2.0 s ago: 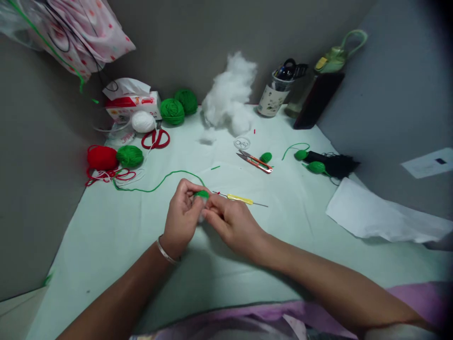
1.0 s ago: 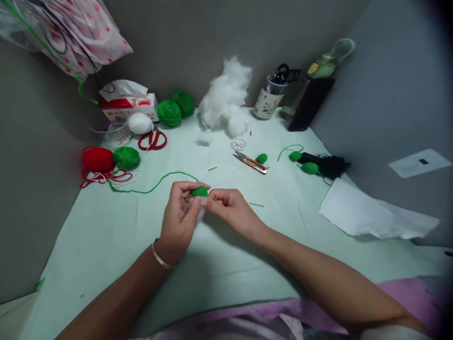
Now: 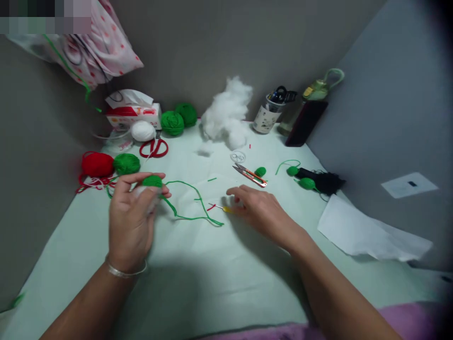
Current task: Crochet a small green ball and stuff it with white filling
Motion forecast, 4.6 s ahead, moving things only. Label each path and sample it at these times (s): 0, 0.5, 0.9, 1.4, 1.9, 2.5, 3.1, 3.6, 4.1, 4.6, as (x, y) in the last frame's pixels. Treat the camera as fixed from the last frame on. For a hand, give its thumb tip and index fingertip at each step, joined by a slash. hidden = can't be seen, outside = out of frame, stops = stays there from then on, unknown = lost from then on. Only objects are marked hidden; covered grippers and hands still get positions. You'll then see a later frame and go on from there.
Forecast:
small green crocheted ball: (152, 182) (180, 194) (193, 199) (193, 198) (197, 202) (183, 189) (208, 199) (203, 204) stops
small tuft of white filling: (144, 195) (174, 203) (186, 208) (187, 208) (190, 210) (179, 201) (204, 219) (200, 223) (193, 218) (193, 218)
yellow-handled crochet hook: (228, 210) (236, 188) (221, 240) (229, 229) (225, 234) (224, 265) (224, 204) (220, 206) (232, 230) (234, 227)
left hand: (164, 184)/(151, 180) (184, 195)/(188, 185) (196, 200)/(198, 190) (196, 201)/(199, 192) (198, 202)/(204, 200) (188, 192)/(182, 183) (206, 207)/(207, 213) (211, 211)/(207, 201) (203, 212)/(202, 206) (203, 212)/(201, 208)
right hand: (236, 204)/(227, 200) (234, 193)/(233, 201) (202, 220)/(194, 230) (207, 215)/(203, 222) (205, 220)/(206, 227) (202, 255)/(189, 268) (206, 203)/(217, 209) (206, 203)/(214, 213) (210, 216)/(203, 232) (211, 215)/(207, 228)

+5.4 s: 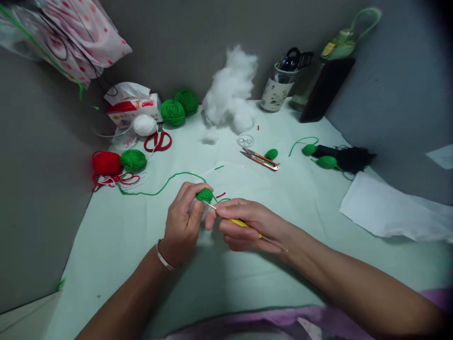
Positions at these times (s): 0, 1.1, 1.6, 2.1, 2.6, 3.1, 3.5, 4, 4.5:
small tuft of white filling: (199, 208) (213, 207) (218, 218) (207, 212) (202, 213) (204, 212) (210, 213) (216, 214) (210, 214)
yellow-handled crochet hook: (241, 224) (226, 197) (240, 204) (241, 205) (222, 203) (261, 190) stops
left hand: (201, 196)/(211, 194) (211, 196)/(207, 186) (219, 203)/(211, 193) (213, 196)/(204, 190) (208, 192)/(202, 191) (205, 193)/(207, 183) (209, 195)/(203, 187) (213, 196)/(212, 191) (216, 200)/(209, 197)
right hand: (214, 210)/(209, 227) (210, 200)/(221, 210) (219, 205)/(225, 213) (220, 206)/(222, 218) (215, 214)/(216, 224) (218, 202)/(211, 182) (230, 195)/(238, 205) (216, 202)/(229, 216) (216, 213)/(224, 225)

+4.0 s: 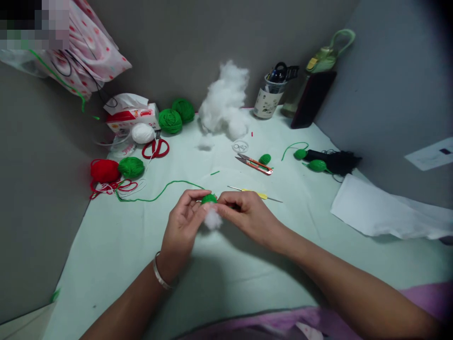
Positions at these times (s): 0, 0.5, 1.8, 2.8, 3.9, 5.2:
small green crocheted ball: (210, 199) (206, 202) (206, 201) (200, 198) (199, 200) (201, 204)
small tuft of white filling: (213, 218) (207, 218) (209, 212) (200, 211) (202, 211) (206, 214)
left hand: (210, 201)/(209, 196) (213, 204)/(206, 201) (213, 205)/(205, 199) (202, 197)/(197, 196) (204, 198)/(198, 198) (208, 204)/(199, 200)
right hand: (213, 206)/(225, 219) (213, 217)/(221, 229) (214, 210)/(218, 223) (219, 197)/(216, 185) (224, 195)/(225, 199) (221, 207)/(219, 210)

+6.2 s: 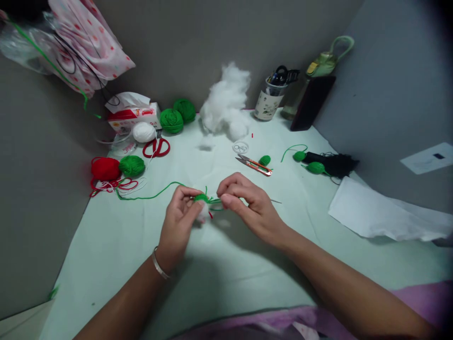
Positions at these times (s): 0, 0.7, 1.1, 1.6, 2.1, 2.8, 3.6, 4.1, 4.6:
small tuft of white filling: (203, 212) (213, 211) (207, 218) (208, 204) (204, 205) (206, 207) (212, 215) (210, 208) (208, 205)
left hand: (204, 198)/(199, 196) (213, 202)/(206, 198) (214, 203)/(203, 200) (211, 200)/(207, 199) (214, 202)/(206, 202) (211, 203)/(204, 199) (214, 203)/(206, 199) (212, 199)/(206, 197) (214, 202)/(203, 200)
right hand: (220, 197)/(226, 213) (212, 203)/(220, 218) (213, 212)/(213, 225) (213, 206)/(220, 213) (214, 212)/(219, 223) (220, 195)/(228, 200) (213, 205)/(217, 222) (211, 205)/(217, 218) (215, 211)/(213, 222)

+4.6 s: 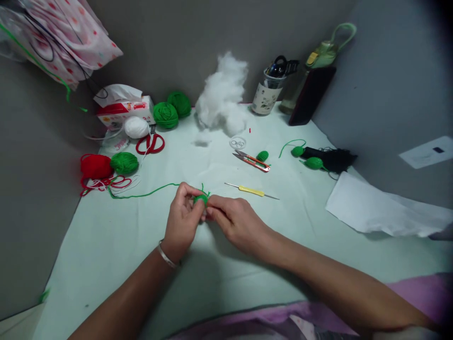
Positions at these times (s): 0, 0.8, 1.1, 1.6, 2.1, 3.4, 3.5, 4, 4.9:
small green crocheted ball: (200, 200) (204, 198) (204, 200) (207, 198) (198, 201) (189, 193) (184, 189) (200, 199) (198, 194)
small tuft of white filling: (204, 204) (201, 199) (199, 200) (204, 197) (200, 204) (195, 205) (195, 205) (200, 203) (208, 200)
left hand: (211, 201)/(199, 198) (210, 198)/(202, 198) (209, 202)/(199, 199) (212, 198)/(203, 199) (208, 205)/(199, 197) (195, 193)/(186, 188) (192, 190)/(185, 185) (204, 203)/(195, 196) (205, 193)/(201, 185)
right hand: (211, 210)/(209, 221) (208, 202)/(217, 214) (209, 212)/(210, 221) (209, 198)/(217, 207) (206, 207)/(213, 218) (203, 210)/(202, 215) (208, 199)/(206, 198) (201, 199)/(203, 197) (201, 192)/(204, 189)

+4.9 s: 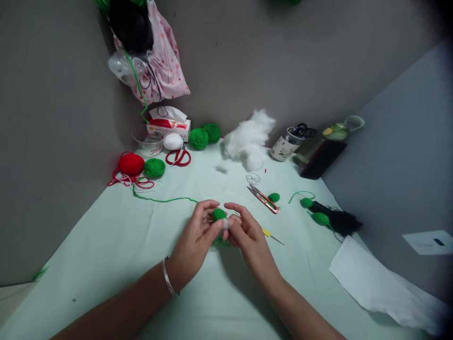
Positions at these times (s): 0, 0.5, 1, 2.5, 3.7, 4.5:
left hand: (227, 217)/(222, 208) (224, 218)/(226, 209) (215, 218)/(217, 219) (219, 214)/(217, 213) (227, 225)/(226, 222) (224, 219)/(217, 220)
right hand: (226, 215)/(223, 212) (220, 221)/(224, 227) (210, 241)/(211, 248) (228, 225)/(232, 239) (226, 225)/(226, 241) (222, 223)/(229, 235)

